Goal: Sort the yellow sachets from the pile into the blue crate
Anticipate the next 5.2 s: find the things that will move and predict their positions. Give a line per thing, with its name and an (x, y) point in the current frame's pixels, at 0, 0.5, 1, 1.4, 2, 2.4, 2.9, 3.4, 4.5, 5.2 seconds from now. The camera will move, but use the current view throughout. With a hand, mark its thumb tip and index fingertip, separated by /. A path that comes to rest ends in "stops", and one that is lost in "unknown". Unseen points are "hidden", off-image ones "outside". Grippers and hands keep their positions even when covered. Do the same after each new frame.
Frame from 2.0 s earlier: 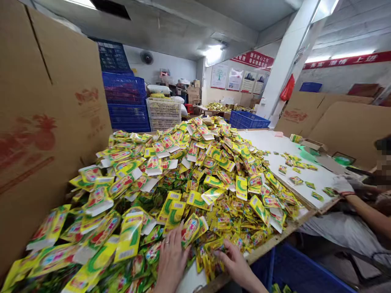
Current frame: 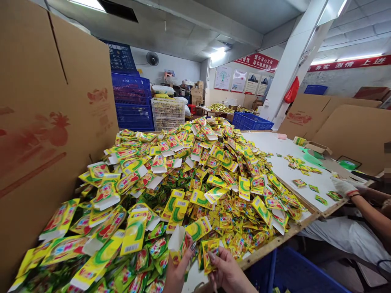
yellow printed carton: hidden hidden (190, 275) (194, 283) outside outside outside outside hidden hidden
bunch of small sachets: (211, 254) (222, 232) (205, 241) (206, 245) (209, 264) (211, 269) hidden hidden hidden hidden
bunch of small sachets: hidden hidden hidden hidden hidden hidden hidden hidden (189, 256) (205, 262)
right hand: (210, 255)/(207, 258) (218, 237)/(217, 237) (206, 245)/(202, 245) (208, 250)/(204, 248) (211, 273)/(201, 271) (216, 274)/(208, 273) (215, 282)/(215, 287) (212, 279)/(208, 287) (221, 257)/(225, 257) (209, 248)/(213, 254)

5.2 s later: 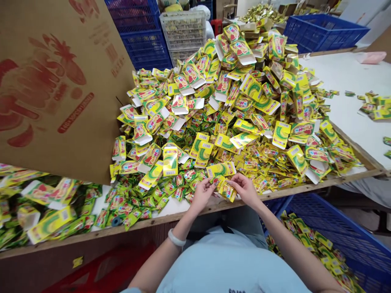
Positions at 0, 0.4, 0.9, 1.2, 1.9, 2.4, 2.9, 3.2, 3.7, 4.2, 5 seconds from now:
yellow printed carton: (221, 170) (221, 170) (221, 170) (226, 167) (224, 190) (227, 196) (231, 197) (232, 205) (365, 118) hidden hidden
bunch of small sachets: (225, 189) (224, 187) (232, 193) (261, 178) (235, 182) (238, 187) hidden hidden hidden hidden hidden
bunch of small sachets: hidden hidden hidden hidden hidden hidden hidden hidden hidden (221, 173) (241, 171)
left hand: (219, 183)/(219, 179) (218, 183)/(219, 179) (231, 200)/(234, 195) (219, 179)/(224, 162) (236, 208)/(233, 186) (237, 214)/(236, 190) (239, 216)/(236, 190) (240, 225)/(236, 192) (214, 175)/(215, 164) (213, 173)/(213, 168) (211, 166)/(224, 159)
right hand: (229, 181)/(232, 184) (232, 187)/(235, 174) (230, 198)/(225, 189) (255, 180)/(252, 177) (237, 186)/(232, 185) (240, 193)/(232, 187) (238, 191)/(236, 192) (238, 206)/(240, 217) (332, 130)/(350, 126) (224, 176)/(227, 177) (237, 176)/(233, 175)

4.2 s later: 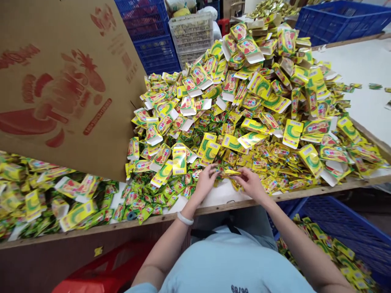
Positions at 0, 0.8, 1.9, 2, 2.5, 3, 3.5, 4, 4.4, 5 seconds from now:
yellow printed carton: (210, 152) (213, 151) (231, 188) (232, 187) (290, 157) (376, 114) stops
yellow printed carton: (233, 144) (233, 144) hidden hidden (235, 176) hidden hidden hidden hidden (237, 175)
bunch of small sachets: (229, 173) (248, 171) (238, 183) hidden hidden hidden hidden hidden hidden hidden
bunch of small sachets: hidden hidden hidden hidden hidden hidden (217, 172) (221, 169) (223, 172) (276, 178)
left hand: (220, 172)/(221, 167) (218, 165)/(231, 158) (239, 201)/(241, 186) (239, 204)/(241, 181) (226, 195)/(234, 175) (199, 175)/(203, 174) (208, 169)/(213, 168) unknown
right hand: (231, 175)/(234, 177) (244, 175)/(241, 174) (240, 186)/(235, 185) (244, 188)/(238, 185) unknown

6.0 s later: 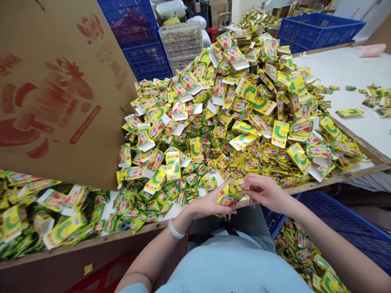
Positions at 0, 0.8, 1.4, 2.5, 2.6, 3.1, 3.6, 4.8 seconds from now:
yellow printed carton: (230, 195) (358, 104) (358, 104) hidden hidden hidden hidden hidden
yellow printed carton: (196, 150) (196, 150) (196, 150) (196, 150) (196, 150) hidden hidden (221, 196)
bunch of small sachets: hidden hidden (212, 186) (217, 178) (223, 178) (231, 188) (229, 187) (229, 182)
left hand: (235, 214)/(238, 183) (210, 192)/(207, 181) (209, 185)/(207, 187) (212, 177)/(216, 178) (207, 169)/(213, 166) (195, 150)/(201, 147) (192, 154)/(203, 151) (230, 211)/(225, 208)

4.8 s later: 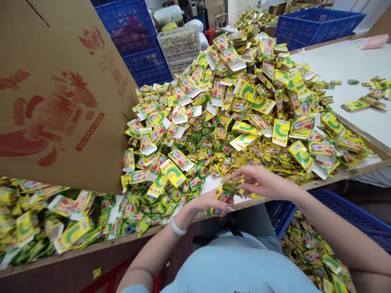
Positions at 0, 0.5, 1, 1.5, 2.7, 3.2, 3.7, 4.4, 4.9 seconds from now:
yellow printed carton: (224, 198) (226, 209) (351, 107) stops
yellow printed carton: hidden hidden hidden hidden (218, 134) (218, 134) (218, 134) (219, 170) (225, 183)
bunch of small sachets: hidden hidden hidden hidden (228, 168) (215, 157) (245, 169) (230, 184) (235, 175)
left hand: (232, 212)/(228, 210) (236, 223)/(235, 218) (211, 173)/(213, 167) (204, 162)/(207, 157) (204, 153)/(202, 147) (213, 156)/(209, 146) (230, 153)/(233, 141) (225, 174)/(230, 168) (235, 197)/(237, 180)
right hand: (234, 187)/(230, 189) (236, 211)/(233, 211) (309, 136)/(318, 129) (251, 172)/(253, 172) (232, 169)/(226, 166) (218, 159)/(220, 149) (242, 171)/(240, 169) (230, 190)/(229, 186) (233, 177)/(231, 177)

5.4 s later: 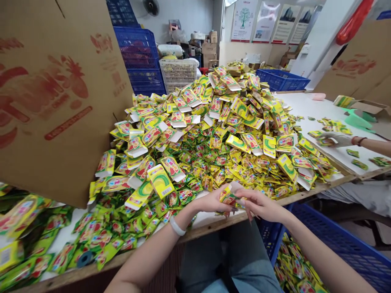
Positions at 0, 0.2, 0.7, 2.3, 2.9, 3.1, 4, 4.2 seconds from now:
yellow printed carton: (229, 195) (250, 185) (309, 135) stops
yellow carton with red fruit print: (173, 168) (173, 168) (173, 168) (175, 172) (213, 181) (215, 184) (218, 190) (225, 200)
left hand: (237, 216)/(238, 200) (234, 203)/(235, 182) (211, 173)/(208, 169) (169, 175)/(179, 165) (216, 192)/(215, 176) (220, 198)/(221, 184) (227, 203)/(227, 188) (237, 217)/(238, 193)
right hand: (234, 204)/(228, 208) (264, 185)/(261, 186) (225, 167)/(223, 158) (225, 182)/(224, 183) (227, 177)/(224, 175) (226, 188)/(220, 182) (229, 185)/(228, 190) (234, 202)/(233, 206)

